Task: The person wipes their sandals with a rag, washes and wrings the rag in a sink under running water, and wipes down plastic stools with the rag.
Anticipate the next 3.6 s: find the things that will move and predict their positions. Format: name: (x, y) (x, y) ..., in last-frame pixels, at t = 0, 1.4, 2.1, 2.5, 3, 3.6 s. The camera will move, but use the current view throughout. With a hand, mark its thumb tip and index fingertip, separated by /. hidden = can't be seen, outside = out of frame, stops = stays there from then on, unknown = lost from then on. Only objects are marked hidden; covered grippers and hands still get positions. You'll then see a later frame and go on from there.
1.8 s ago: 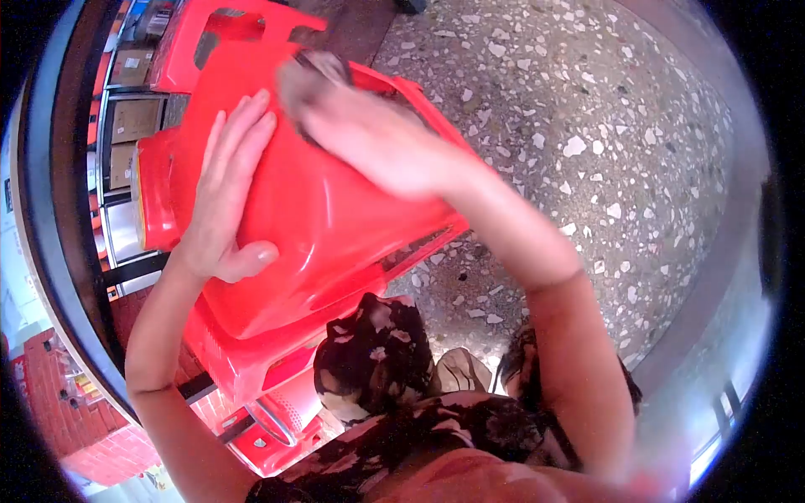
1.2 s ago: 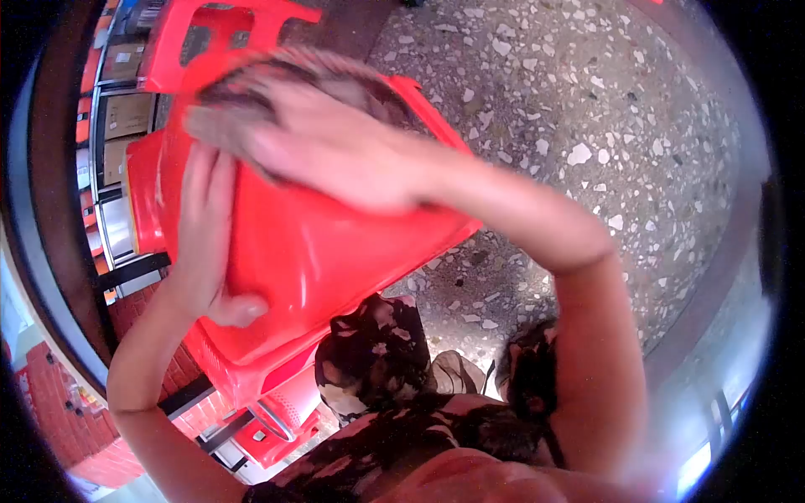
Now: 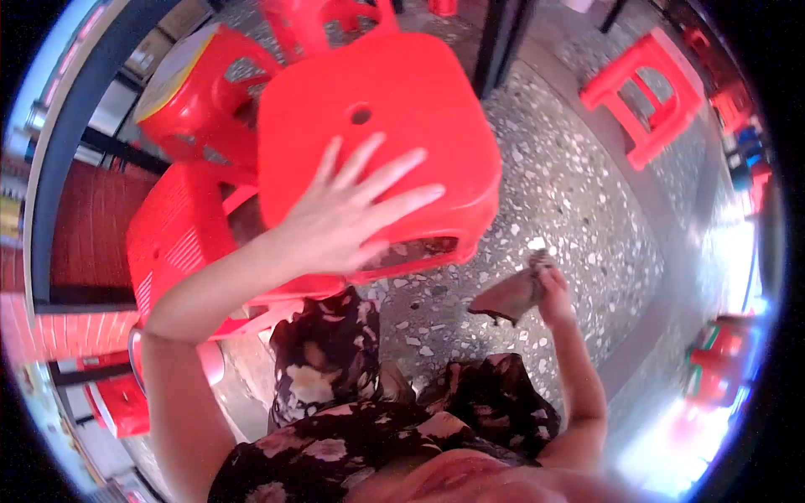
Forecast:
striped brown rag: (513, 292) (320, 270) (316, 134) (331, 224) (368, 175) (375, 244)
smooth red plastic stool: (377, 157) (427, 155) stops
ribbed red plastic stool: (201, 245) (288, 214) (305, 205) (314, 200) (327, 211) (322, 207)
left hand: (390, 251)/(440, 187) (231, 214)/(221, 175) (236, 210)/(225, 170) (236, 207)/(227, 169) (245, 207)/(232, 165) (245, 205)/(234, 163)
right hand: (539, 270)/(531, 262) (311, 318)/(288, 283) (298, 143)/(310, 117) (313, 241)/(328, 193) (361, 184)/(362, 170) (366, 238)/(371, 212)

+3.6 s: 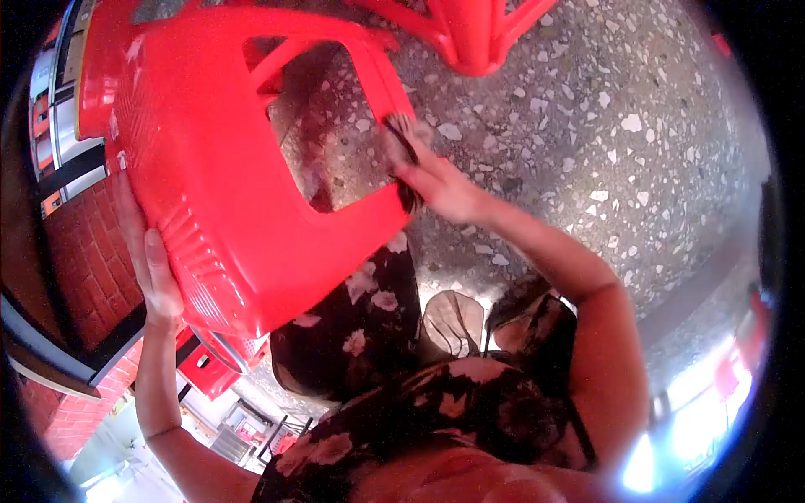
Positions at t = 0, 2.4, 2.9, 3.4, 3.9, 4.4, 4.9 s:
striped brown rag: (405, 153) (397, 207) (211, 197) (274, 385) (335, 201) (278, 324) (349, 257)
ribbed red plastic stool: (258, 170) (267, 309) (233, 336) (260, 315) (275, 311) (279, 302) (268, 298)
left hand: (146, 236)/(123, 166) (136, 226)/(116, 178) (149, 220)/(115, 181) (138, 266)/(123, 243) (124, 224)/(124, 196) (139, 253)/(125, 216) (131, 246)/(133, 211)
right hand: (387, 149)/(387, 102) (363, 195)/(357, 187) (196, 235)/(168, 197) (277, 410)/(239, 405) (339, 211)/(337, 191) (277, 338)/(289, 319) (358, 270)/(353, 249)

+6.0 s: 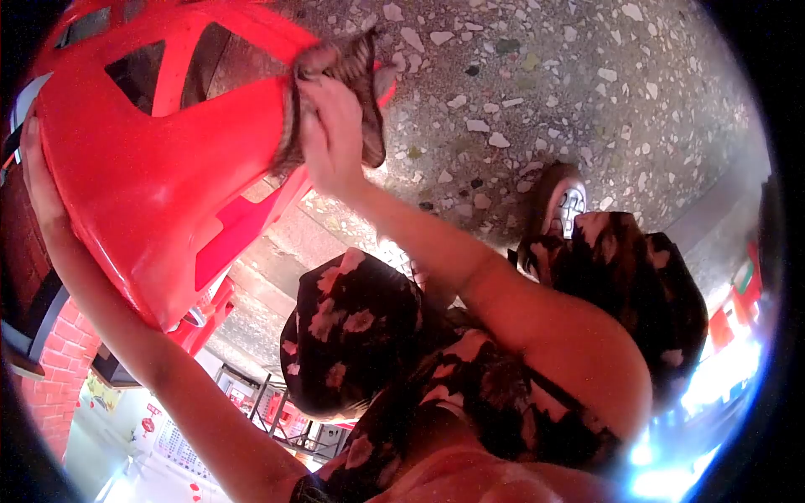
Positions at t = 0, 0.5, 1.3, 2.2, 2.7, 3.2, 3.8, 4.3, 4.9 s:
striped brown rag: (333, 94) (324, 60) (253, 19) (99, 107) (78, 200) (80, 253) (186, 26) (390, 51) (383, 46)
ribbed red plastic stool: (189, 157) (183, 148) (157, 135) (137, 172) (122, 208) (132, 181) (115, 241) (141, 206) (188, 172)
left hand: (33, 119)/(46, 92) (34, 121)/(39, 97) (33, 122)/(36, 99) (33, 130)/(34, 112) (23, 151)/(31, 124) (26, 143)/(37, 129) (54, 135)/(57, 91) unknown
right hand: (323, 110)/(323, 84) (298, 64)/(287, 41) (251, 46)/(234, 25) (104, 142)/(67, 131) (102, 225)/(59, 226) (113, 276)/(77, 264) (147, 1)/(128, 8) (369, 29)/(363, 22) (362, 43)/(356, 27)

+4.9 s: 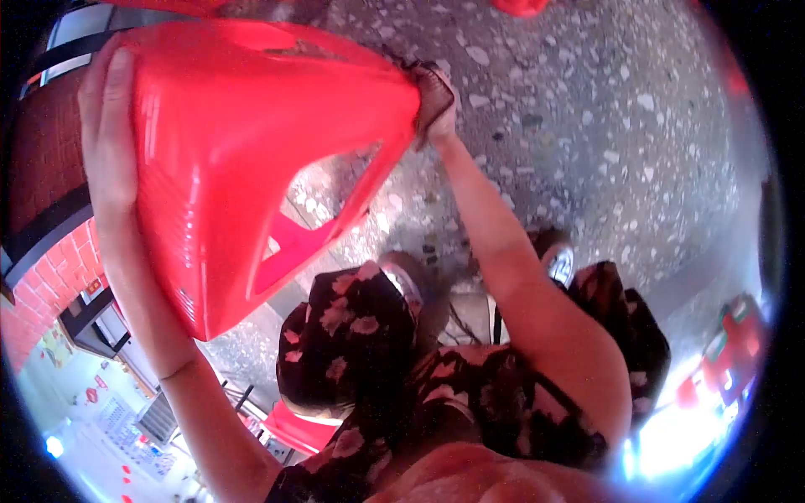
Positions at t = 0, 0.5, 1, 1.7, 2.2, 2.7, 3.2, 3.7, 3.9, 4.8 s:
striped brown rag: (430, 97) (321, 111) (438, 98) (441, 87) (376, 63) (328, 113) (410, 98) (443, 74) (428, 105) (263, 221)
ribbed red plastic stool: (258, 157) (260, 175) (258, 159) (256, 152) (253, 167) (251, 172) (247, 168) (250, 165) (229, 168) (245, 190)
left hand: (120, 55)/(121, 36) (111, 65)/(127, 54) (114, 42)/(137, 40) (106, 52)/(134, 42) (109, 54)/(138, 43) (108, 62)/(139, 48) (112, 67)/(137, 55) (110, 58)/(109, 58) (105, 45)/(83, 70) (117, 115)/(125, 90)
right hand: (413, 89)/(411, 73) (230, 128)/(258, 73) (410, 92)/(407, 73) (439, 102)/(425, 84) (383, 124)/(375, 110) (215, 264)/(263, 102) (319, 124)/(366, 82) (434, 99)/(428, 85) (404, 130)/(404, 122) (221, 348)/(205, 275)

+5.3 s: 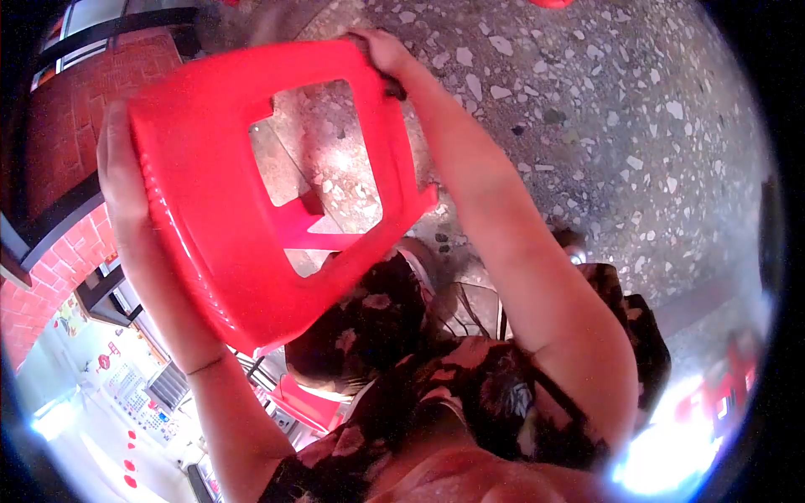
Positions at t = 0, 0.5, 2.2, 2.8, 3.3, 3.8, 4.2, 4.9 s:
striped brown rag: (377, 63) (406, 185) (318, 312) (283, 224) (489, 111) (469, 144) (274, 124) (464, 139)
ribbed red plastic stool: (270, 189) (269, 195) (365, 137) (378, 113) (269, 119) (281, 61) (295, 52) (285, 61)
left hand: (115, 112)/(145, 99) (116, 106)/(132, 87) (226, 135)/(244, 73) (212, 89)/(243, 11) (126, 9)/(156, 4) unknown
right hand: (354, 47)/(336, 33) (365, 200)/(367, 162) (352, 407)/(371, 355) (386, 149)/(377, 109) (456, 125)/(460, 111) (451, 147)/(454, 138) (335, 153)/(372, 131) (430, 130)/(443, 105)

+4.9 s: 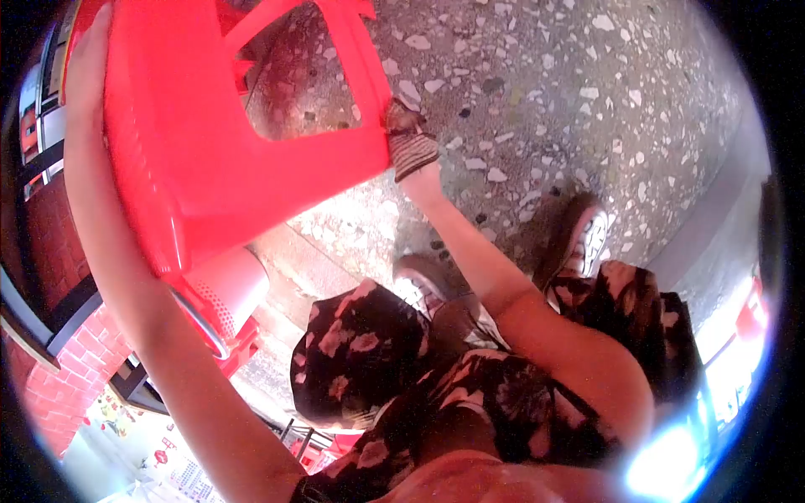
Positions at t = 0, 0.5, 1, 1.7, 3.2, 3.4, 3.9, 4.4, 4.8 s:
striped brown rag: (407, 138) (386, 95) (359, 50) (385, 98) (185, 179) outside (130, 18) (108, 101) (168, 8)
ribbed red plastic stool: (226, 126) (225, 114) (221, 125) (223, 103) (188, 110) (187, 124) (178, 132) (130, 125) (195, 55)
left hand: (107, 16)/(114, 5) (105, 15)/(117, 7) (107, 21)/(123, 13) (102, 15)/(123, 9) (113, 10)/(118, 10) (116, 8)/(119, 11) (75, 225)/(68, 207) (192, 216)/(181, 176) (203, 114)/(217, 98)
right hand: (373, 142)/(377, 116) (357, 84)/(347, 58) (343, 60)/(337, 40) (363, 88)/(354, 67) (168, 160)/(177, 47) outside (102, 31)/outside (119, 128)/(107, 93) (205, 73)/outside

